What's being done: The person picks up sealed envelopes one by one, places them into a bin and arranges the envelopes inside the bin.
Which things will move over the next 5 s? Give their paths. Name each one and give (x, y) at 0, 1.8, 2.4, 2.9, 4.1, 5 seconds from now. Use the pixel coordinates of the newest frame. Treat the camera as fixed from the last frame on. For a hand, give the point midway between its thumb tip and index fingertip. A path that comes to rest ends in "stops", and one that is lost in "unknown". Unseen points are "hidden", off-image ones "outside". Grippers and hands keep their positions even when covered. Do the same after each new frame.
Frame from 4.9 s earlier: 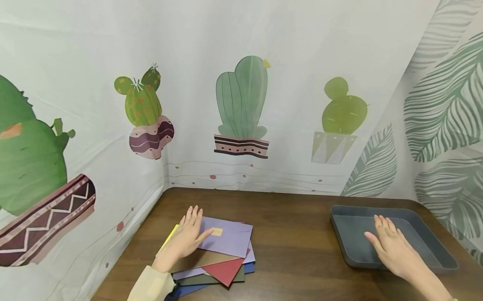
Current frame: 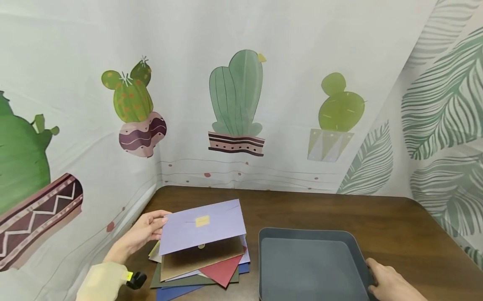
lavender envelope with yellow sticker: (203, 227) (271, 256) (282, 258) (291, 261) (305, 265) (314, 270)
left hand: (168, 217) (232, 233) (244, 234) (252, 237) (266, 244) (256, 242)

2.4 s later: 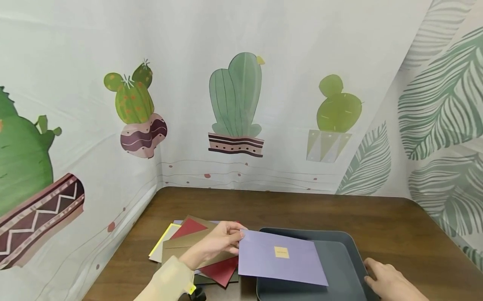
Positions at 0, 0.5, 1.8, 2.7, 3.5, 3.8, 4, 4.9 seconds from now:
lavender envelope with yellow sticker: (281, 258) (291, 261) (304, 264) (313, 269) stops
left hand: (243, 234) (251, 237) (265, 243) (256, 242) (213, 234) (185, 235) (176, 237) (164, 243)

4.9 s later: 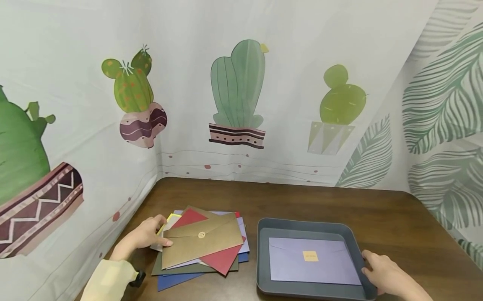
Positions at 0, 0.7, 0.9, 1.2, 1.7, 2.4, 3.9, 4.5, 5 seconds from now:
gold envelope with round seal: (202, 239) (202, 239) (202, 237) (201, 238) (201, 237) (199, 230) (214, 233) (226, 234) (233, 236)
left hand: (165, 233) (166, 237) (166, 236) (169, 233) (166, 226) (166, 221) (180, 221) (192, 221) (198, 223)

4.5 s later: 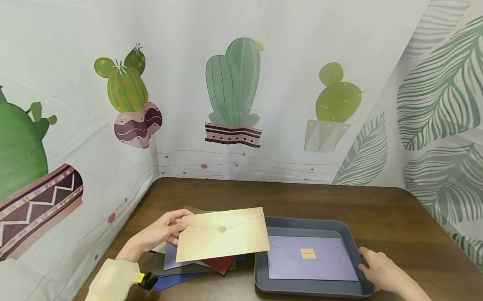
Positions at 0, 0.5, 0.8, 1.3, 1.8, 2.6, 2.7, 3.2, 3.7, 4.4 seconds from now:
gold envelope with round seal: (223, 234) (230, 236) (234, 236) (243, 238) (250, 240) (264, 241) (265, 241) (272, 243) (279, 245) (295, 250)
left hand: (188, 222) (195, 223) (199, 223) (208, 224) (214, 225) (228, 225) (230, 225) (237, 225) (244, 227) (258, 230)

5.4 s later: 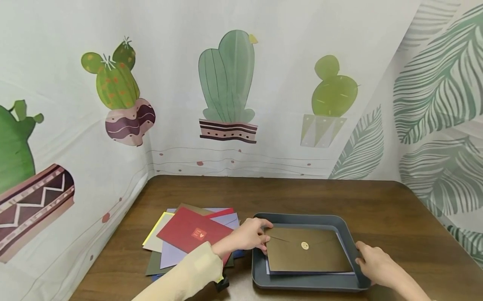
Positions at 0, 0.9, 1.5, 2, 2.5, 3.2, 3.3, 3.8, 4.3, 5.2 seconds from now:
red envelope with heart sticker: (198, 237) (198, 237) (198, 237) (198, 237) (195, 238) (195, 236) (195, 237) (196, 247) (191, 250) (192, 241)
left hand: (267, 232) (247, 222) (199, 212) (184, 211) (184, 213) (182, 213) (181, 214) (174, 219) (168, 221) (166, 220)

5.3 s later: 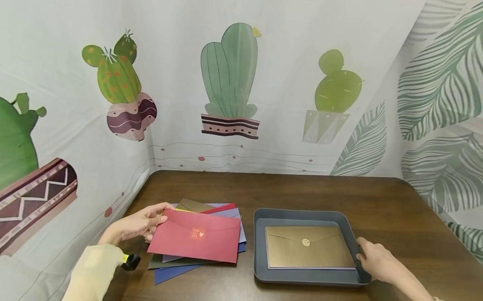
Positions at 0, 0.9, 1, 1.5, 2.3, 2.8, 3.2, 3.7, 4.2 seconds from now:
red envelope with heart sticker: (196, 236) (207, 234) (209, 234) (211, 234) (214, 235) (217, 237) (222, 239) (226, 239) (231, 238)
left hand: (169, 215) (177, 213) (178, 213) (179, 214) (181, 215) (184, 216) (189, 217) (193, 217) (199, 217)

